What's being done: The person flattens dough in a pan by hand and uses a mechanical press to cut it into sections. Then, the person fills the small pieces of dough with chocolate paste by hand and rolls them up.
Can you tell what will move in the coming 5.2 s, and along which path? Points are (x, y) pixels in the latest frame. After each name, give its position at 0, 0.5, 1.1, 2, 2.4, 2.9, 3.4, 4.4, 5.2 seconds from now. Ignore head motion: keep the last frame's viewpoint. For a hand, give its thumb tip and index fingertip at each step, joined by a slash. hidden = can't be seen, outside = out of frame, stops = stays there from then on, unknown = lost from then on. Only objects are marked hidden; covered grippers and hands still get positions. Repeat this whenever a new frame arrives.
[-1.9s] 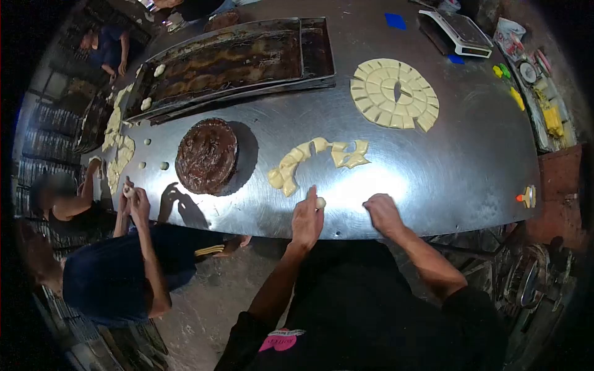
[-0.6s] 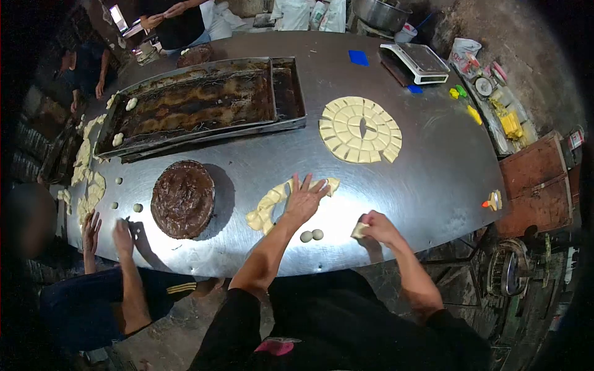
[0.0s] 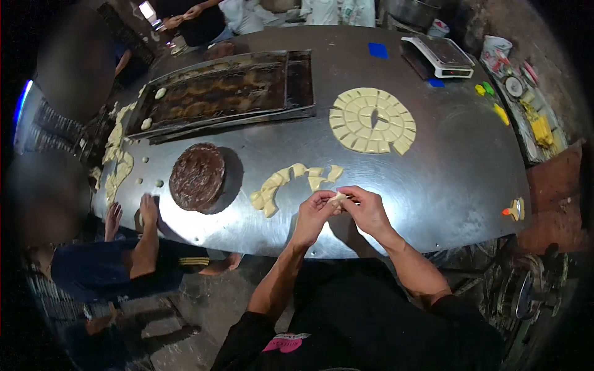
small dough piece: (338, 198) (271, 198) (199, 194) (244, 213) (247, 231) (213, 229) (247, 214) (247, 208) hidden
left hand: (333, 201)/(335, 194) (269, 211)/(271, 200) (205, 259)/(203, 252) (238, 221)/(240, 215) (246, 230)/(243, 220) (216, 228)/(221, 218) (250, 217)/(256, 206) (253, 214)/(259, 202) (320, 194)/(322, 194)
right hand: (342, 202)/(341, 191) (276, 194)/(275, 182) (208, 190)/(196, 190) (255, 215)/(247, 199) (251, 230)/(246, 222) (219, 231)/(215, 225) (256, 217)/(254, 212) (257, 216)/(253, 210) (361, 227)/(361, 225)

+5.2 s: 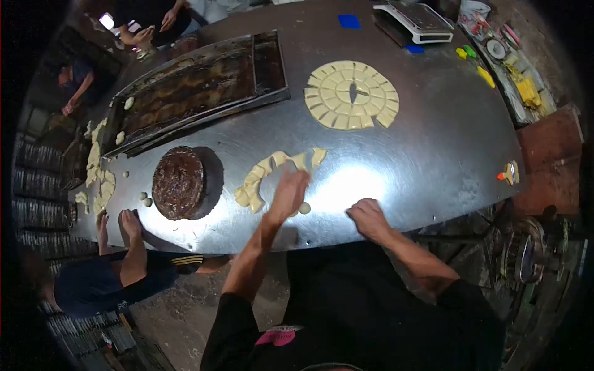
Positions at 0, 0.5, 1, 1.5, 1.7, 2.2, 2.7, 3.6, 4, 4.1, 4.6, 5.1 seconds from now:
small dough piece: (302, 169) (289, 223) (244, 233) (293, 209) (294, 209) (199, 194) (191, 208) (230, 234) (201, 238) (198, 235) (225, 228) (243, 226)
left hand: (305, 182)/(307, 181) (289, 225)/(288, 217) (243, 228)/(241, 223) (286, 208)/(287, 201) (280, 208)/(286, 200) (226, 239)/(218, 228) (202, 237)/(202, 228) (223, 238)/(223, 230) (195, 239)/(197, 228) (194, 236)/(198, 227) (220, 230)/(222, 216) (239, 233)/(239, 216)
right hand: (353, 210)/(353, 208) (352, 183)/(353, 181) (283, 202)/(279, 184) (293, 208)/(292, 197) (295, 205)/(292, 196) (200, 198)/(190, 185) (184, 207)/(180, 206) (224, 235)/(221, 229) (197, 239)/(190, 235) (191, 234)/(185, 231) (229, 232)/(223, 226) (247, 233)/(241, 229)

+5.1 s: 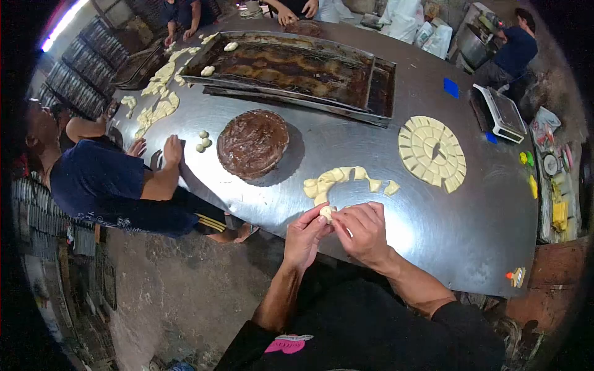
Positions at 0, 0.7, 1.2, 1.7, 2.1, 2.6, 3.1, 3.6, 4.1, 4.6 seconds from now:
small dough piece: (349, 211) (349, 211) (349, 211) (349, 211) (349, 211) (349, 211) (349, 211) (352, 212) (362, 230) (360, 231)
small dough piece: (327, 213) (351, 213) (360, 219) (369, 225) hidden hidden hidden (360, 214) (364, 223) (367, 233)
left hand: (321, 217)/(325, 203) (346, 214)/(349, 203) (351, 241)/(353, 233) (365, 226)/(364, 217) (318, 214)/(315, 198) (323, 229)/(321, 220) (355, 215)/(359, 191) (352, 219)/(358, 188) (361, 238)/(368, 205) (284, 252)/(281, 241)
right hand: (337, 221)/(337, 214) (356, 214)/(360, 211) (390, 240)/(389, 236) (377, 221)/(374, 218) (385, 235)/(387, 231) (401, 222)/(402, 220) (387, 239)/(387, 234) (361, 218)/(366, 198) (366, 236)/(374, 208) (355, 234)/(354, 216)

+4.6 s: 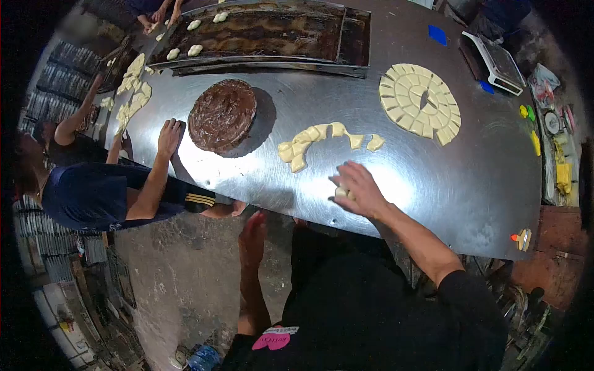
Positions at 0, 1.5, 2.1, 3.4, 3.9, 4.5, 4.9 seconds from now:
small dough piece: (342, 193) (305, 48) stops
small dough piece: (351, 195) (313, 49) stops
small dough piece: (375, 143) (375, 143) (410, 178) (226, 130) (223, 146) (275, 163) (261, 165)
left hand: (264, 224)/(260, 212) (236, 188)/(237, 181) (373, 164)/(376, 155) (248, 181)/(243, 167) (219, 167)/(226, 160) (265, 170)/(265, 163) (255, 171)/(253, 163)
right hand: (335, 198)/(333, 177) (325, 59)/(331, 58) (399, 179)/(404, 170) (231, 131)/(222, 117) (221, 144)/(214, 139) (286, 170)/(276, 148) (263, 170)/(257, 155)

